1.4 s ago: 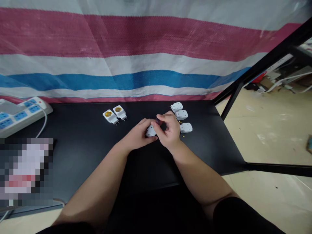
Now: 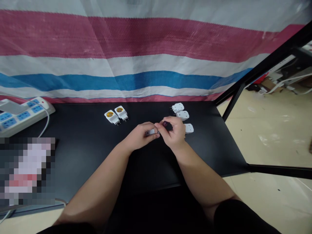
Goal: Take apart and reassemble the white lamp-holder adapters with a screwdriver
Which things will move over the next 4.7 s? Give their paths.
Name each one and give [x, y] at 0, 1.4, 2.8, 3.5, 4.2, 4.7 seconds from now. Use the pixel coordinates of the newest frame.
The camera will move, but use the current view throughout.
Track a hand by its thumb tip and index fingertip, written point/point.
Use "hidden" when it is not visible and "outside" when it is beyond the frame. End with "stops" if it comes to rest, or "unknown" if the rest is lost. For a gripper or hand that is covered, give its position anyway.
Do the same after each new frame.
small screwdriver with dark purple handle: [163, 125] [160, 131] [161, 128] [160, 130] [172, 123] [163, 125]
left hand: [159, 135]/[157, 135] [160, 147]/[159, 136] [158, 144]/[157, 137] [153, 140]/[159, 137] [156, 137]/[150, 136] [157, 139]/[160, 131]
right hand: [157, 124]/[163, 118] [164, 122]/[162, 128] [164, 125]/[163, 125] [162, 123]/[165, 128] [185, 111]/[177, 118] [166, 117]/[165, 122]

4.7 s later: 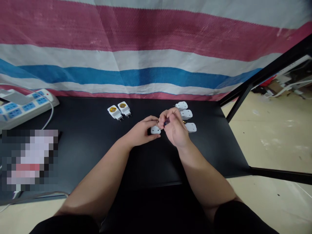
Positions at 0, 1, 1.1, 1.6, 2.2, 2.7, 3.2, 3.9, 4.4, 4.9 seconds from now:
white lamp-holder adapter: [156, 130] [154, 129] [154, 129] [154, 133] [157, 138] [155, 142] [155, 136] [153, 130] [146, 122] [149, 125]
small screwdriver with dark purple handle: [166, 122] [163, 123] [163, 123] [159, 129] [158, 129] [159, 128] [159, 127] [159, 124] [159, 122] [158, 125]
left hand: [159, 136]/[162, 129] [161, 136]/[158, 123] [161, 136]/[158, 124] [155, 141]/[160, 135] [162, 142]/[163, 137] [159, 140]/[160, 140] [159, 144]/[158, 134] [150, 136]/[159, 132] [152, 125]/[148, 114] [154, 130]/[153, 119]
right hand: [170, 114]/[169, 119] [158, 123]/[165, 126] [157, 123]/[165, 126] [156, 127]/[159, 128] [154, 130]/[156, 131] [155, 130]/[156, 129] [156, 128]/[157, 128] [159, 124]/[157, 122] stops

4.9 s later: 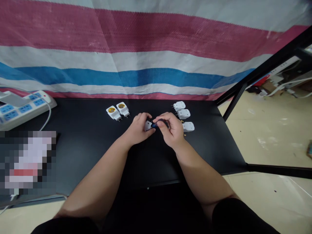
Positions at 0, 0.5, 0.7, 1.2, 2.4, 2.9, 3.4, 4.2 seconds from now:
white lamp-holder adapter: [148, 125] [152, 131] [155, 133] [155, 137] [157, 137] [157, 138] [156, 138] [149, 127]
small screwdriver with dark purple handle: [157, 124] [156, 126] [156, 126] [159, 127] [164, 122] [162, 125] [162, 123] [170, 119]
left hand: [153, 130]/[152, 119] [156, 140]/[155, 126] [156, 140]/[155, 129] [157, 142]/[156, 135] [152, 142]/[160, 138] [152, 143]/[159, 139] [152, 143]/[159, 139] [146, 132]/[156, 125]
right hand: [157, 122]/[156, 121] [159, 123]/[154, 122] [160, 123]/[152, 122] [162, 120]/[155, 127] [167, 120]/[163, 121] [164, 125]/[161, 124] [163, 123]/[162, 123] [181, 110]/[172, 120]

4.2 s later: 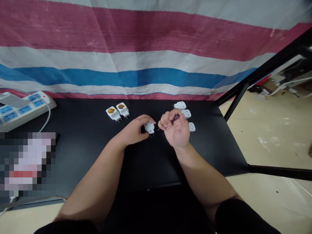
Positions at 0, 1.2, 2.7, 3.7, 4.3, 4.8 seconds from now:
white lamp-holder adapter: [150, 128] [151, 128] [156, 133] [155, 132] [156, 135] [157, 137]
small screwdriver with dark purple handle: [171, 120] [160, 126] [165, 129] [161, 128] [161, 132] [162, 133]
left hand: [146, 133]/[157, 125] [149, 134]/[156, 128] [156, 136]/[163, 132] [152, 136]/[162, 131] [154, 138]/[158, 138] [155, 138]/[157, 139]
right hand: [182, 111]/[173, 120] [164, 124]/[157, 126] [157, 124]/[168, 132] [156, 126]/[155, 123] [163, 126]/[163, 129] [161, 129]/[160, 135]

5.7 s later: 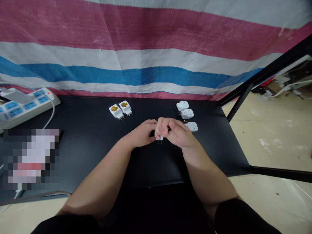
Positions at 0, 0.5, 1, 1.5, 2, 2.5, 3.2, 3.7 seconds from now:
right hand: [167, 125]/[165, 135] [175, 119]/[167, 132] [170, 128]/[166, 127] [169, 122]/[163, 132] [169, 123]/[161, 136] [171, 126]/[164, 131] [177, 112]/[167, 131] [182, 108]/[169, 129]

